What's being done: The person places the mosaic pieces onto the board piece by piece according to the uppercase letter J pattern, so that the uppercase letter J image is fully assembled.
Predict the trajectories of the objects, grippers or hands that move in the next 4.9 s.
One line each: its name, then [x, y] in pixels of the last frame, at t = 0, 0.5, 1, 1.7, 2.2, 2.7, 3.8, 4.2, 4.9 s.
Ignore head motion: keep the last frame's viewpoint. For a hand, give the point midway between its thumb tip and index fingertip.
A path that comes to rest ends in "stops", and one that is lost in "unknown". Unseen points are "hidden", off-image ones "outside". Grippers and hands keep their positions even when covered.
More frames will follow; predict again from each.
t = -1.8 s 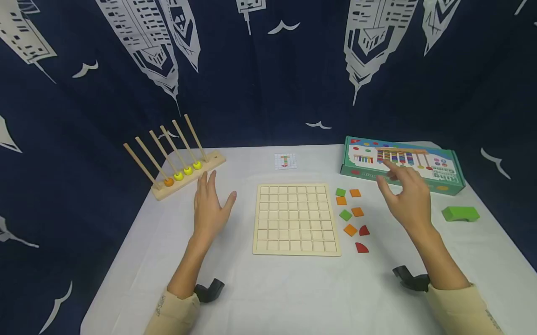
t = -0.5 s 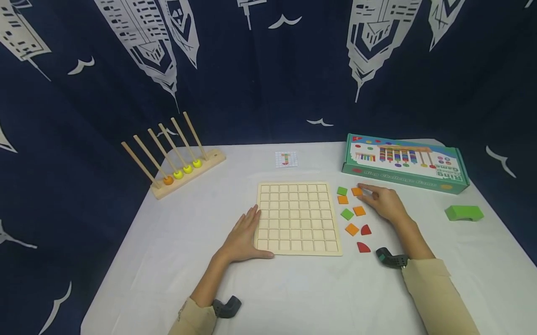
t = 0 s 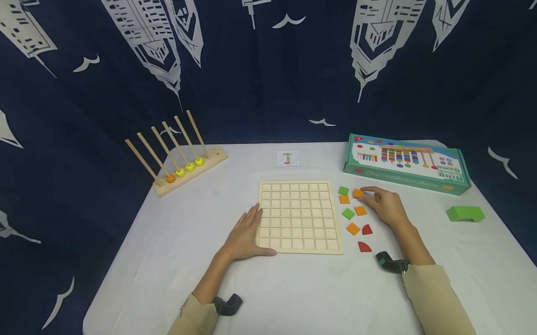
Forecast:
orange square tile: [357, 194] [327, 189] [289, 190] [284, 193] stops
green square tile: [343, 191] [343, 191] [343, 191] [343, 191] [343, 191] [343, 190] [349, 189] [319, 193] [295, 193]
right hand: [366, 193] [335, 191] [297, 189] [291, 193] [313, 189] [350, 188] [356, 189] [328, 192] [303, 192]

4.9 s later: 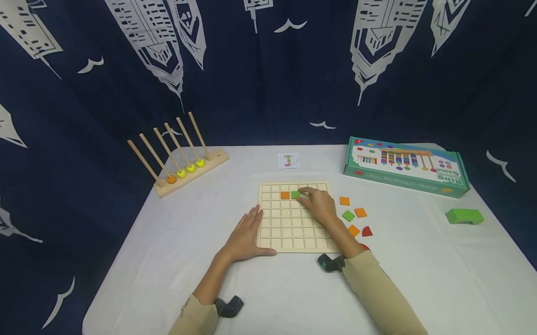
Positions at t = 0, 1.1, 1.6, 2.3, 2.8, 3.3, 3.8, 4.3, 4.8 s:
orange square tile: [345, 201] [345, 201] [345, 200] [323, 200] [306, 196] stops
right hand: [303, 194] [344, 197] [353, 201] [330, 200] [314, 195] [312, 194] [326, 200] [360, 207] [369, 214]

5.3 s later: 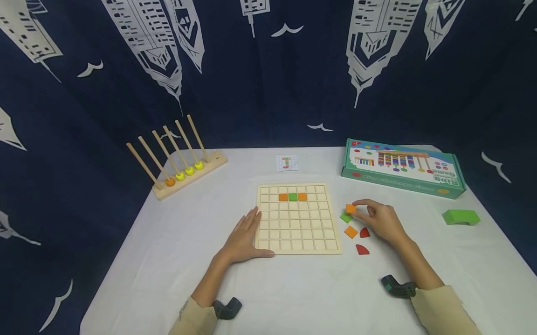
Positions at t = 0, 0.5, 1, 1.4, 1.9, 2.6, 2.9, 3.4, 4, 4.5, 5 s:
orange square tile: [351, 209] [317, 210] [295, 204] stops
green square tile: [346, 218] [346, 218] [346, 218] [346, 218] [346, 218] [346, 218] [346, 218] [347, 215] [317, 216] [295, 213] [294, 213]
right hand: [359, 210] [324, 210] [302, 204] [301, 205] [301, 205] [329, 209] [349, 213] [357, 217] [326, 216] [303, 213] [307, 214]

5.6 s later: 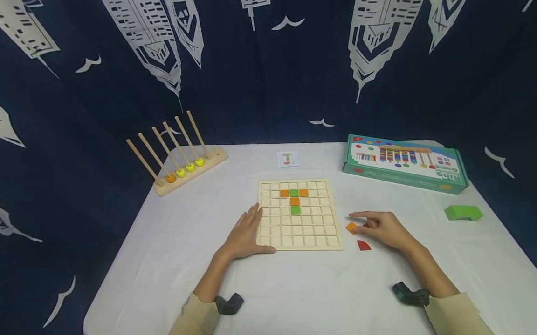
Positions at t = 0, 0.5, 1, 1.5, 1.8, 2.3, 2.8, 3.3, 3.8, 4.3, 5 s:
orange square tile: [352, 227] [353, 228] [329, 222] [299, 219] stops
red quarter-circle tile: [366, 229] [366, 229] [366, 229] [366, 229] [366, 229] [366, 229] [366, 229] [366, 228] [367, 228] [370, 218] [340, 221]
right hand: [357, 223] [360, 228] [337, 223] [306, 220] [303, 221] [303, 220] [304, 220] [337, 220] [366, 227] [381, 221] [344, 222]

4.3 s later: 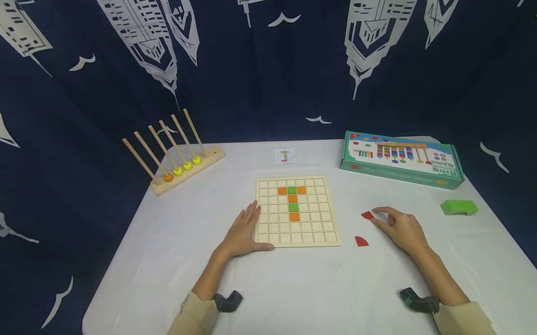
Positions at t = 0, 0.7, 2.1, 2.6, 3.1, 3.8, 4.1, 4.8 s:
red quarter-circle tile: [368, 215] [338, 218] [294, 227] stops
red quarter-circle tile: [362, 242] [362, 242] [362, 242] [362, 242] [360, 241] [356, 215] stops
right hand: [379, 217] [342, 219] [305, 225] [354, 230] [362, 242] [360, 218] [360, 216] [365, 216]

